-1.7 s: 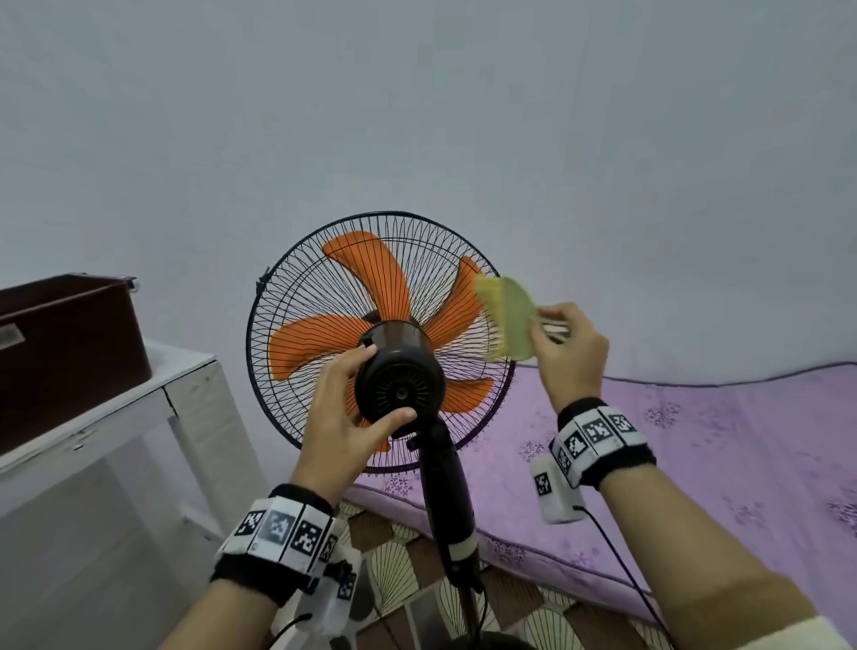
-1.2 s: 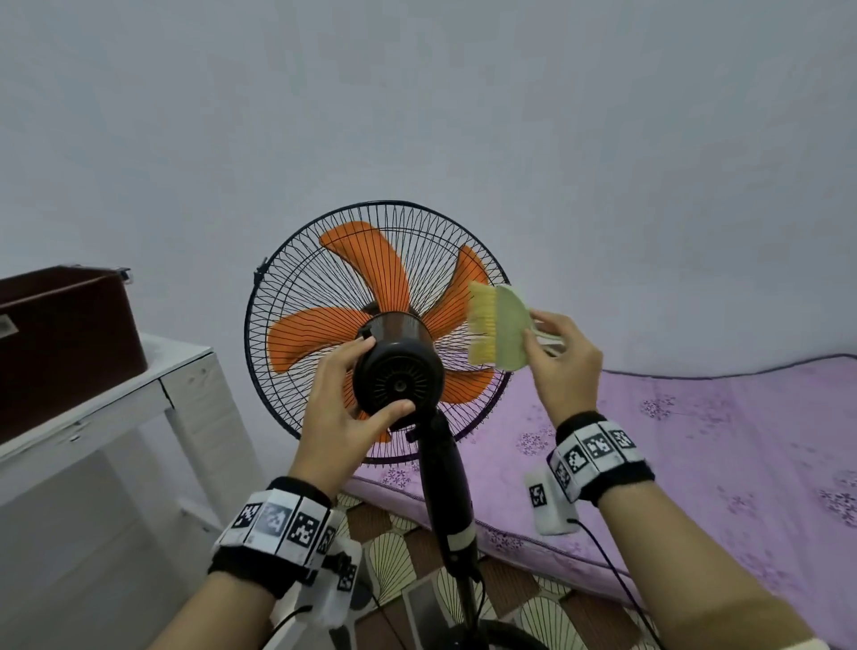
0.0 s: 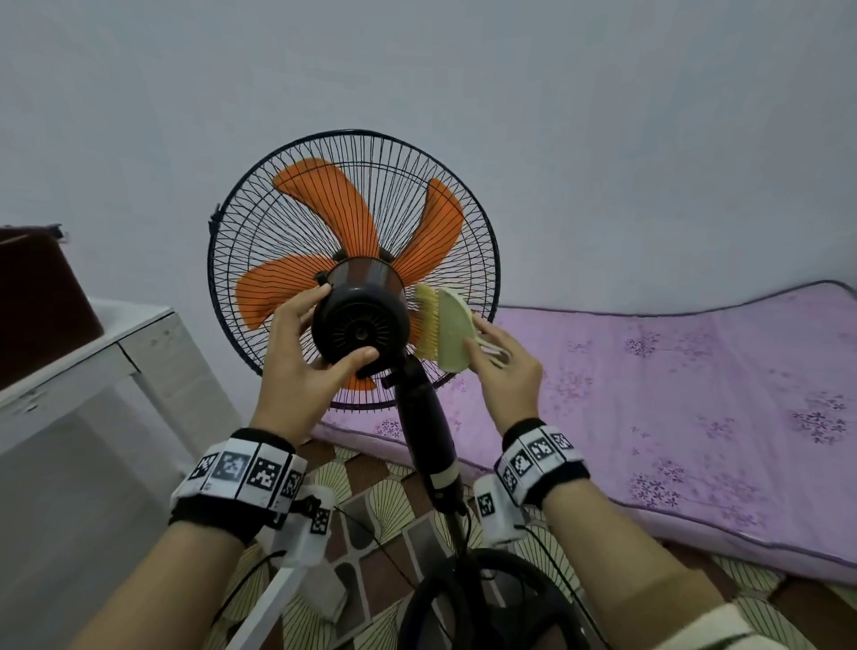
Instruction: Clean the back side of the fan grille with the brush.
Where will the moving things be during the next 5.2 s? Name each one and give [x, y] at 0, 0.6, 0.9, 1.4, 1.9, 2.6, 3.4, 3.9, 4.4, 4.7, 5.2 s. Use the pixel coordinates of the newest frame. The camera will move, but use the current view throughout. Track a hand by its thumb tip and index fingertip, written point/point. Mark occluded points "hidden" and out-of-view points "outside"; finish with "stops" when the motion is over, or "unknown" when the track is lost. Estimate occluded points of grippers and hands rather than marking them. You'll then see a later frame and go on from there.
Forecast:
green hand brush with yellow bristles: [446, 328] [468, 328] [447, 330] [438, 334] [438, 342] [478, 346] [485, 392] [480, 350] [488, 347] [435, 349] [445, 347]
right hand: [469, 343]/[476, 319] [492, 340]/[502, 316] [475, 343]/[484, 317] [459, 352]/[469, 325] [461, 360]/[466, 336] [518, 370]/[495, 380] [524, 357]/[522, 350] [525, 358]/[517, 343] [516, 360]/[515, 349] [463, 358]/[456, 346] [478, 359]/[473, 345]

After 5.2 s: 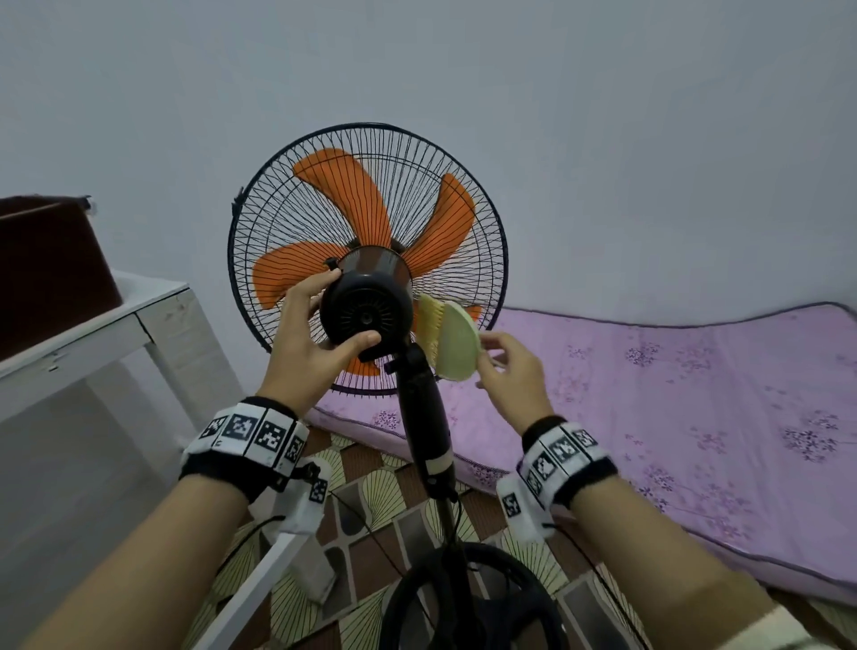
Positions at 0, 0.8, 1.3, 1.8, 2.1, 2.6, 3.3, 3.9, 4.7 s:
green hand brush with yellow bristles: [449, 338] [390, 250] [256, 236] [289, 344] [335, 370] [302, 406] [314, 369] [308, 354] [258, 374]
left hand: [377, 337]/[339, 276] [367, 314]/[344, 285] [227, 266]/[200, 241] [258, 357]/[245, 332] [305, 368]/[302, 353] [293, 403]/[287, 399] [289, 365]/[285, 351] [282, 341]/[280, 324] [235, 349]/[232, 337]
right hand: [479, 352]/[476, 339] [435, 299]/[436, 280] [433, 229]/[458, 209] [408, 241]/[472, 202] [410, 243]/[465, 202] [417, 246]/[474, 205] [425, 249]/[477, 204] [428, 251]/[479, 206] [436, 256]/[476, 202]

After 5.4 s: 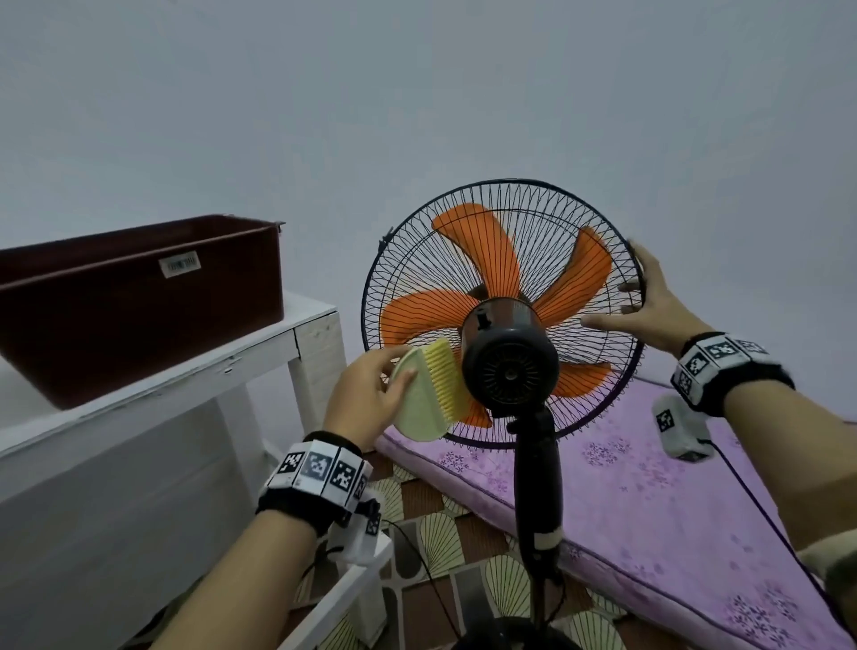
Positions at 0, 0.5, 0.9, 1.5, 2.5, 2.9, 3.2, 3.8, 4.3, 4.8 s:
green hand brush with yellow bristles: [428, 391] [420, 401] [439, 394] [439, 340] [350, 305] [420, 334] [379, 313] [379, 305] [434, 269] [462, 220]
black pedestal fan with orange blades: [506, 340] [523, 346] [514, 346] [510, 347] [507, 346] [508, 344] [507, 345] [500, 346] stops
left hand: [411, 365]/[409, 344] [408, 382]/[404, 366] [430, 370]/[426, 353] [432, 307]/[435, 288] [335, 285]/[335, 266] [412, 294]/[418, 274] [371, 286]/[376, 264] [370, 274]/[374, 256] [439, 226]/[444, 213] [484, 175]/[484, 163]
right hand: [580, 321]/[624, 240] [606, 324]/[651, 240] [597, 324]/[642, 242] [596, 322]/[643, 241] [591, 323]/[641, 241] [593, 324]/[640, 244] [592, 323]/[640, 242] [587, 323]/[635, 243] [588, 324]/[629, 245] [594, 327]/[638, 247]

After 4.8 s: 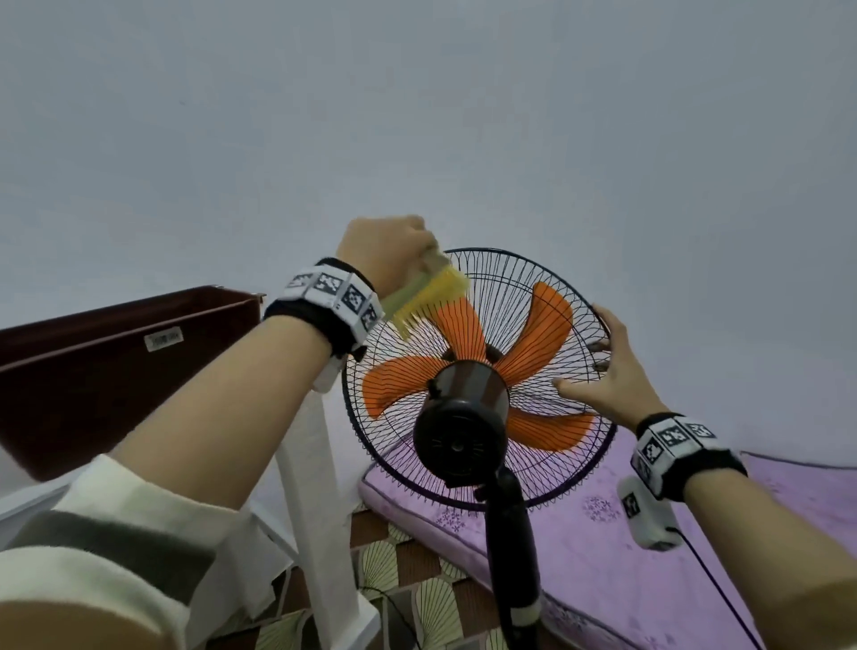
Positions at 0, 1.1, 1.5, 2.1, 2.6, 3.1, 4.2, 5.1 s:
green hand brush with yellow bristles: [423, 291] [434, 349] [422, 313] [429, 335] [426, 329] [415, 244] [387, 242] [572, 243]
left hand: [439, 252]/[440, 241] [465, 322]/[475, 317] [444, 269]/[451, 266] [460, 298]/[472, 295] [456, 290]/[467, 286] [427, 203]/[422, 194] [393, 199]/[392, 190] [394, 336]/[338, 306]
right hand: [557, 384]/[591, 309] [549, 386]/[583, 305] [557, 387]/[593, 306] [554, 387]/[586, 306] [557, 387]/[592, 307] [557, 386]/[592, 306] [559, 385]/[595, 304] [567, 269]/[575, 255]

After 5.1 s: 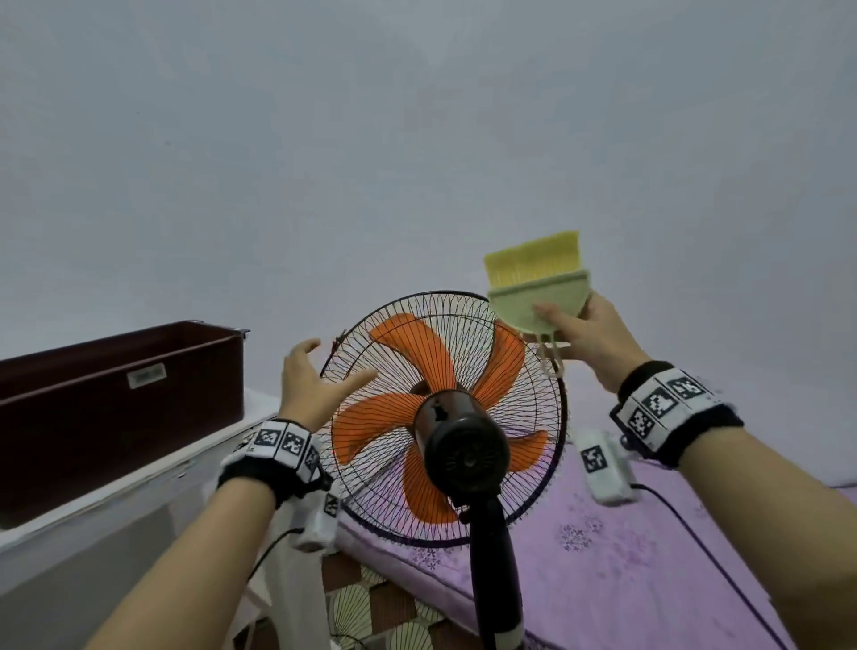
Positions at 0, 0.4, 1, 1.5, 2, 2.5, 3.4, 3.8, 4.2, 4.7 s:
green hand brush with yellow bristles: [538, 285] [486, 338] [482, 360] [517, 301] [505, 333] [501, 372] [468, 306] [512, 319] [592, 366] [575, 453]
left hand: [378, 370]/[322, 342] [371, 410]/[326, 358] [367, 414]/[333, 358] [365, 413]/[332, 357] [370, 413]/[339, 354] [371, 413]/[339, 355] [373, 413]/[341, 354] [366, 416]/[334, 356] [369, 416]/[337, 356] [376, 414]/[343, 356]
right hand: [535, 309]/[541, 296] [507, 334]/[494, 292] [505, 373]/[502, 330] [534, 302]/[530, 270] [524, 321]/[508, 294] [522, 361]/[504, 335] [486, 303]/[485, 270] [524, 315]/[528, 285] [610, 375]/[622, 352] [594, 467]/[610, 449]

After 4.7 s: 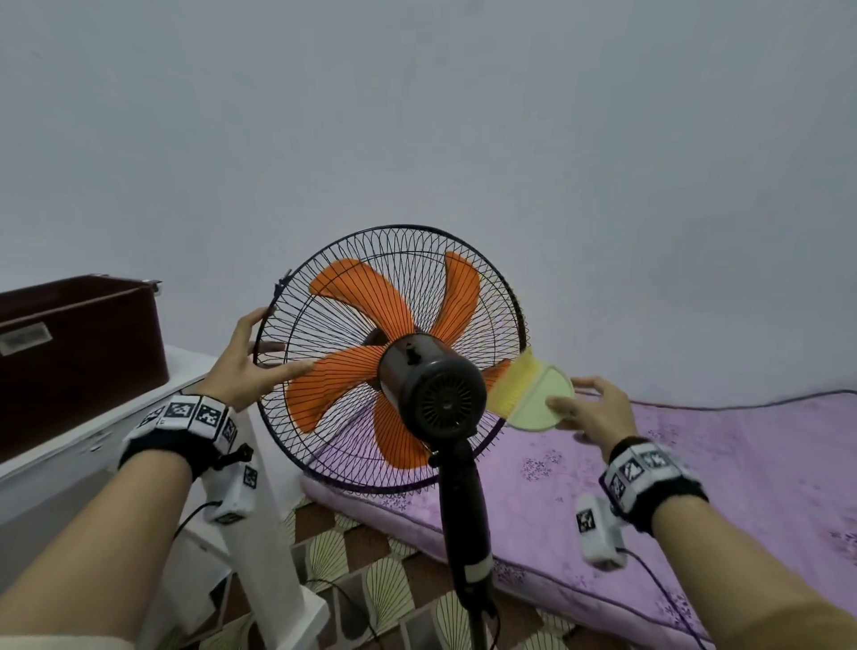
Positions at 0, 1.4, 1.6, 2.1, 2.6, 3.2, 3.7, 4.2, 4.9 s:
green hand brush with yellow bristles: [532, 393] [413, 255] [350, 234] [316, 265] [339, 265] [252, 375] [291, 352] [360, 481] [346, 459]
black pedestal fan with orange blades: [423, 379] [413, 383] [413, 383] [405, 383] [407, 383] [406, 382] [404, 386] [409, 384] [400, 388]
left hand: [317, 366]/[275, 304] [405, 293]/[393, 289] [338, 256]/[331, 250] [285, 267]/[265, 251] [306, 269]/[288, 240] [222, 377]/[211, 350] [255, 361]/[242, 338] [339, 499]/[321, 487] [329, 476]/[309, 457]
right hand: [550, 405]/[566, 386] [435, 306]/[436, 297] [425, 296]/[438, 300] [404, 348]/[420, 356] [396, 360]/[412, 339] [394, 363]/[415, 339] [401, 365]/[415, 342] [404, 369]/[423, 344] [398, 366]/[413, 347]

